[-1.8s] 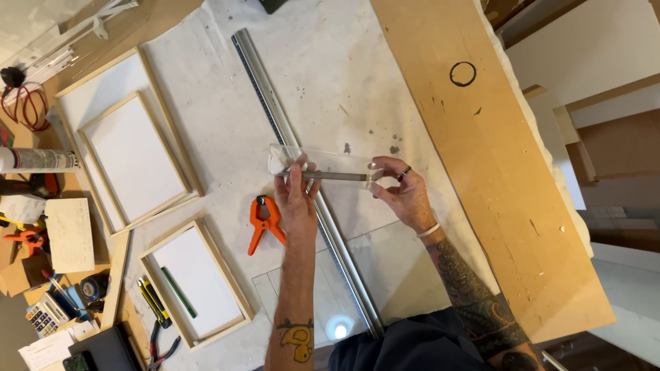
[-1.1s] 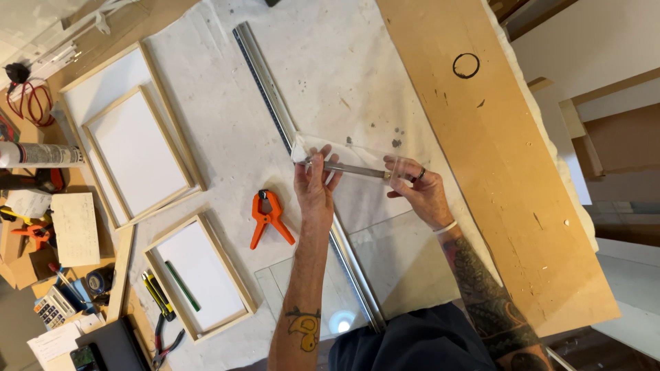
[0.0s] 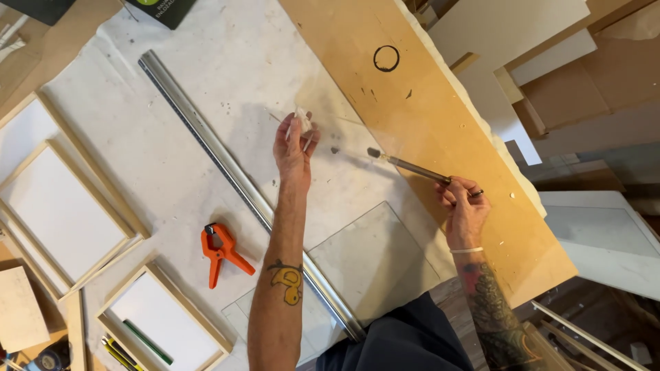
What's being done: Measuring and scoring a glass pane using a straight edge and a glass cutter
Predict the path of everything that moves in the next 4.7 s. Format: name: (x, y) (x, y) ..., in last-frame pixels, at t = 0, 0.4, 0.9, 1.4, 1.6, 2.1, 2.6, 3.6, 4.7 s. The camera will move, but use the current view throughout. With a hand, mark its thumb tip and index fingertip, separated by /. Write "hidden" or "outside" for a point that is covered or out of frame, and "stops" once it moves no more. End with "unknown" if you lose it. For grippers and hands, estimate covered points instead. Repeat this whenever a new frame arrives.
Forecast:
glass cutter with brass ends: (423, 172) (456, 171) (450, 156) (453, 150) stops
clear plastic case: (335, 134) (311, 115) (313, 97) stops
orange spring clamp: (222, 253) (222, 253) (219, 249) (346, 348) (388, 363) (421, 370) (399, 366) outside outside
long metal straight edge: (250, 196) (250, 196) (250, 196) (250, 196) (250, 196) (303, 251) (323, 266) (318, 283) (317, 288)
left hand: (296, 118)/(294, 116) (263, 107)/(254, 110) (242, 243)/(193, 243) (354, 359)/(323, 319) outside/(339, 340) (320, 258)/(282, 241) (318, 253)/(284, 241) (366, 340)/(348, 314) (366, 355)/(341, 316)
right hand: (452, 183)/(452, 180) (479, 185)/(481, 183) (470, 177)/(472, 174) outside/(363, 316) outside/(383, 356) outside/(412, 360) outside outside/(373, 334) outside/(397, 353)

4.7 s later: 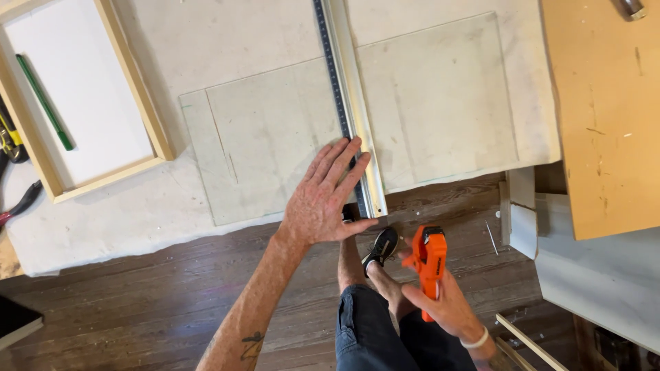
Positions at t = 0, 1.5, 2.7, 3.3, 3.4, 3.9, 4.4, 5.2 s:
glass cutter with brass ends: (629, 7) hidden hidden (638, 43) (623, 57) (606, 147) (527, 140) (443, 132)
orange spring clamp: (430, 266) (382, 253) (623, 79) stops
long metal straight edge: (350, 98) (349, 99) (333, 66) (333, 11) (334, 7) (352, 76) (351, 76) (339, 34)
left hand: (381, 225)/(368, 155) (371, 204)/(363, 149) (381, 203)/(373, 155) (381, 204)/(371, 153) (381, 206)/(371, 153) (386, 203)/(376, 148) stops
right hand: (402, 288)/(401, 263) (376, 286)/(378, 280) (606, 2)/outside (626, 90)/(638, 68) (616, 103)/(626, 87) (657, 149)/(637, 140) (472, 159)/(465, 154) (410, 165)/(406, 164)

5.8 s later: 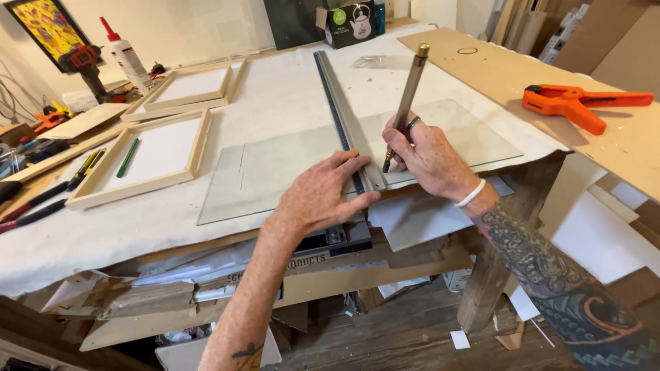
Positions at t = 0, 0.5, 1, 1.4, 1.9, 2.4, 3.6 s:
glass cutter with brass ends: (405, 106) (401, 110) (401, 111) (400, 114) (400, 116) (398, 116) (503, 94)
left hand: (382, 195)/(370, 162) (378, 194)/(372, 161) (377, 196)/(371, 162) (376, 197)/(370, 162) (376, 199)/(371, 164) (376, 198)/(371, 163) (369, 200)/(366, 167)
right hand: (380, 130)/(385, 143) (381, 133)/(382, 145) (379, 138)/(380, 146) (381, 140)/(382, 148) (381, 143)/(383, 150) (379, 144)/(380, 149) (458, 66)/(466, 69)

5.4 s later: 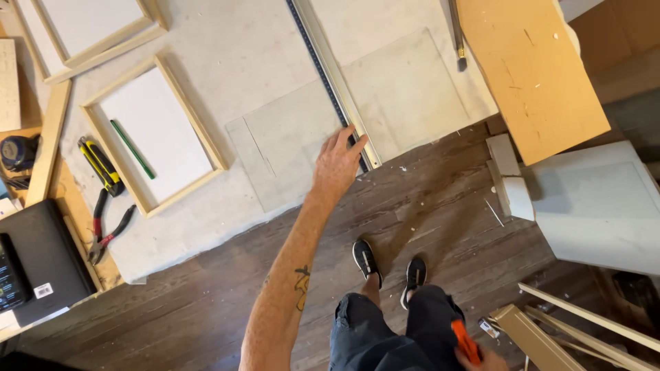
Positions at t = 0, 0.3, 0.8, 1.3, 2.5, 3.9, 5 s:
glass cutter with brass ends: (455, 26) (455, 26) (455, 26) (455, 26) (455, 26) (436, 13) (367, 64)
orange spring clamp: (465, 342) (437, 317) (424, 261) (382, 184) (376, 168) (384, 178) (384, 178)
long metal straight edge: (328, 74) (331, 73) (332, 74) (336, 87) (337, 86) (332, 64) (332, 64)
left hand: (354, 151)/(364, 136) (354, 150)/(366, 136) (358, 153)/(366, 136) (359, 154)/(367, 135) (354, 158)/(367, 136) (345, 146)/(361, 125) (369, 167)/(377, 138)
right hand: (454, 339)/(470, 344) (431, 328)/(441, 317) (415, 276)/(424, 274) (372, 200)/(390, 207) (369, 187)/(382, 194) (446, 26)/(446, 30) (353, 57)/(352, 55)

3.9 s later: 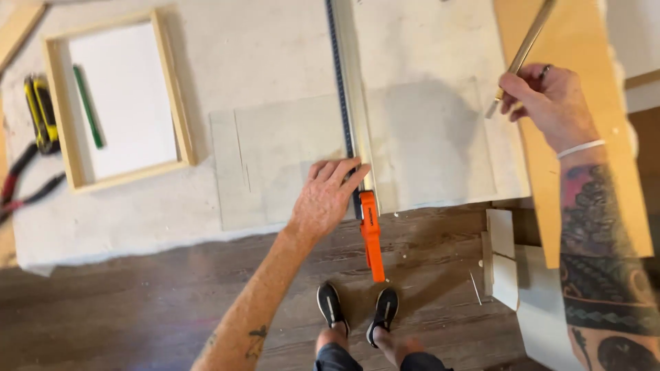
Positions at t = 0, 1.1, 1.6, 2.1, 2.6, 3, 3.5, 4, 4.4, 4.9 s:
glass cutter with brass ends: (522, 56) (393, 102) (384, 102) (384, 100) (389, 92) (393, 94) (392, 91) (394, 90) (388, 83) (383, 91)
left hand: (340, 183)/(366, 165) (362, 216)/(380, 186) (356, 224)/(377, 184) (356, 222)/(376, 181) (355, 221)/(375, 182) stops
right hand: (496, 83)/(493, 86) (378, 85)/(377, 83) (368, 92)/(373, 83) (366, 95)/(374, 85) (368, 85)/(374, 82) (378, 85)/(375, 82) (380, 80)/(376, 79) (380, 82)/(375, 80) (376, 78)/(374, 76) (367, 90)/(371, 89)

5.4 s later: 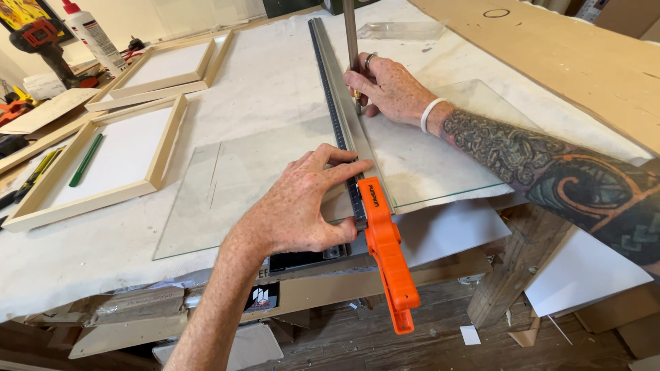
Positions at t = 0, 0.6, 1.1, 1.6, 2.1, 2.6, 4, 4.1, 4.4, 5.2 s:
glass cutter with brass ends: (353, 49) (377, 53) (393, 99) (386, 104) (468, 61) outside (408, 109) (409, 105) (402, 78) (369, 55)
left hand: (349, 227)/(371, 166) (350, 227)/(370, 165) (352, 222)/(370, 162) (353, 221)/(371, 162) (349, 168)/(364, 155) (359, 177)/(340, 121) (363, 154)/(342, 103) (362, 153)/(343, 104) (365, 170)/(347, 117) (364, 168)/(344, 128)
right hand: (346, 75)/(351, 86) (360, 75)/(373, 91) (382, 142)/(383, 154) (376, 147)/(385, 158) (449, 74)/(440, 94) (549, 89)/(531, 87) (378, 117)/(377, 107) (379, 114)/(378, 105) (372, 89)/(375, 106) (354, 80)/(365, 93)

